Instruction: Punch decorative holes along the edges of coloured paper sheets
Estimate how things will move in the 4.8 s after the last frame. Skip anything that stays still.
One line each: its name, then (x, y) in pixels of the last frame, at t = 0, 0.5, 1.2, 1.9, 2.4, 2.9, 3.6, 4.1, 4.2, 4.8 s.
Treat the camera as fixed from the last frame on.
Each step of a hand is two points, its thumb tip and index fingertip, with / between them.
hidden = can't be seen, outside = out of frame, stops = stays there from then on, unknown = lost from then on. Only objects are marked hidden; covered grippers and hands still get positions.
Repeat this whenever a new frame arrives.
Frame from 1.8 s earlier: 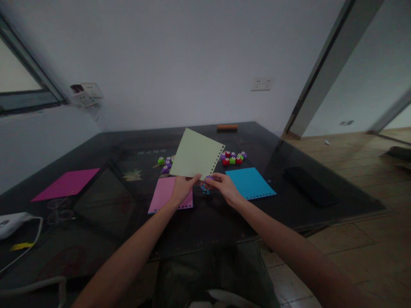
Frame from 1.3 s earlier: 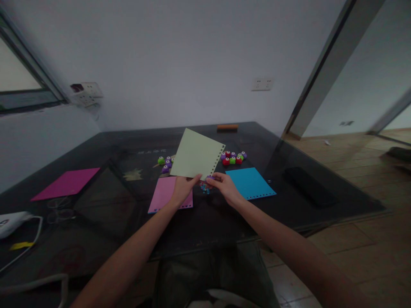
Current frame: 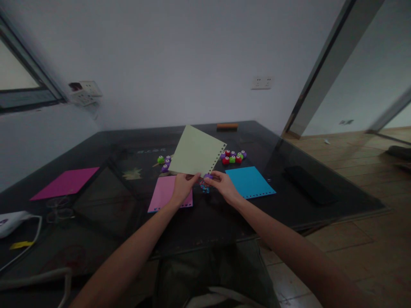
pale green paper sheet: (196, 151) (189, 149) (189, 149) (192, 149) (195, 148) (196, 150) (196, 150) (202, 153) (204, 154) (215, 165)
small purple craft punch: (207, 177) (209, 175) (209, 175) (210, 175) (214, 171) (233, 156) (251, 158) hidden hidden hidden
left hand: (201, 174)/(201, 174) (196, 170)/(196, 173) (196, 170)/(197, 173) (196, 170)/(196, 173) (195, 170)/(194, 174) (194, 170)/(193, 175) (194, 170)/(192, 176) (198, 172)/(196, 176) (200, 173)/(198, 178) (201, 174)/(200, 176)
right hand: (205, 180)/(204, 175) (209, 174)/(207, 172) (210, 171)/(208, 176) (209, 174)/(207, 173) (210, 177)/(210, 168) (231, 161)/(233, 153) (246, 161)/(246, 157) (241, 151)/(239, 151) (235, 151)/(232, 150) (229, 162)/(229, 158)

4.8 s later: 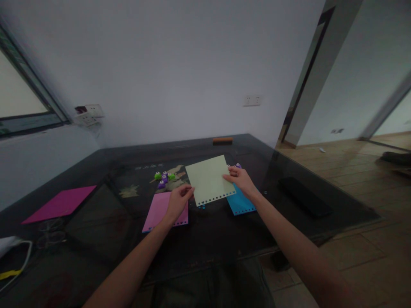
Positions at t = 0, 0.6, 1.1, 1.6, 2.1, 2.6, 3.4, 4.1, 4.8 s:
pale green paper sheet: (210, 180) (217, 180) (242, 178) (245, 190) (246, 192) (246, 194) (245, 195) stops
left hand: (196, 189)/(195, 192) (200, 186)/(199, 187) (224, 184)/(222, 183) (225, 196)/(227, 193) (234, 206)/(233, 196) (234, 208)/(233, 197) (234, 209)/(233, 197) (186, 185)/(190, 180) (162, 199)/(163, 192)
right hand: (223, 176)/(223, 172) (230, 176)/(229, 175) (253, 176)/(252, 174) (255, 186)/(254, 185) (255, 188)/(254, 185) (254, 188)/(254, 185) (257, 186)/(255, 182) (248, 180)/(246, 177) (183, 195)/(185, 190)

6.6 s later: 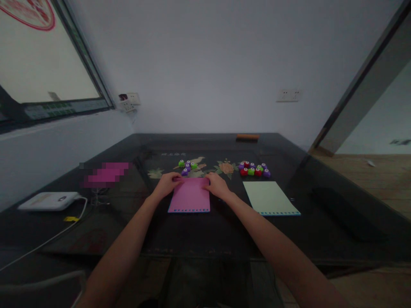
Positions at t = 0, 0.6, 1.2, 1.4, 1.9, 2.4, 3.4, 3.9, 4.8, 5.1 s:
light pink paper sheet: (191, 194) (192, 187) (220, 173) (229, 168) (233, 170) (234, 170) (239, 168) (240, 167) (243, 164) (246, 162)
small purple craft punch: (184, 172) (184, 172) (184, 172) (184, 172) (184, 172) (184, 172) hidden hidden (207, 172) (216, 178)
left hand: (183, 181)/(183, 181) (181, 175)/(181, 175) (206, 177)/(205, 183) (216, 174)/(215, 180) (216, 179)/(216, 183) (216, 179)/(215, 184) (190, 168)/(183, 165) (191, 167)/(185, 167) (212, 175)/(212, 169) (218, 179)/(218, 173)
right hand: (203, 187)/(205, 183) (200, 187)/(198, 185) (225, 176)/(223, 171) (237, 179)/(233, 175) (239, 181)/(237, 176) (239, 183)/(236, 177) (241, 179)/(239, 171) (241, 179)/(240, 170) (243, 177)/(242, 167) (245, 175)/(246, 165)

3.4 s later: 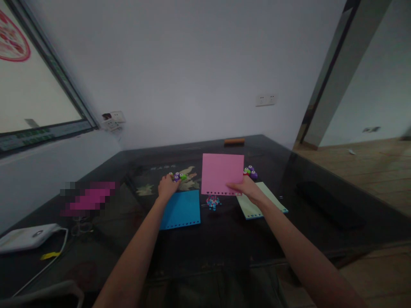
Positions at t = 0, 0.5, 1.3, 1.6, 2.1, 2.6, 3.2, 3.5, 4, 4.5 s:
light pink paper sheet: (222, 175) (222, 174) (225, 171) (228, 168) stops
small purple craft punch: hidden hidden (193, 183) (202, 188) stops
left hand: (179, 180)/(172, 177) (181, 179)/(175, 180) (200, 185)/(199, 178) (204, 188)/(205, 182) (209, 192)/(208, 186) stops
right hand: (227, 185)/(226, 176) (227, 185)/(226, 175) (229, 182)/(228, 173) (230, 180)/(231, 170) stops

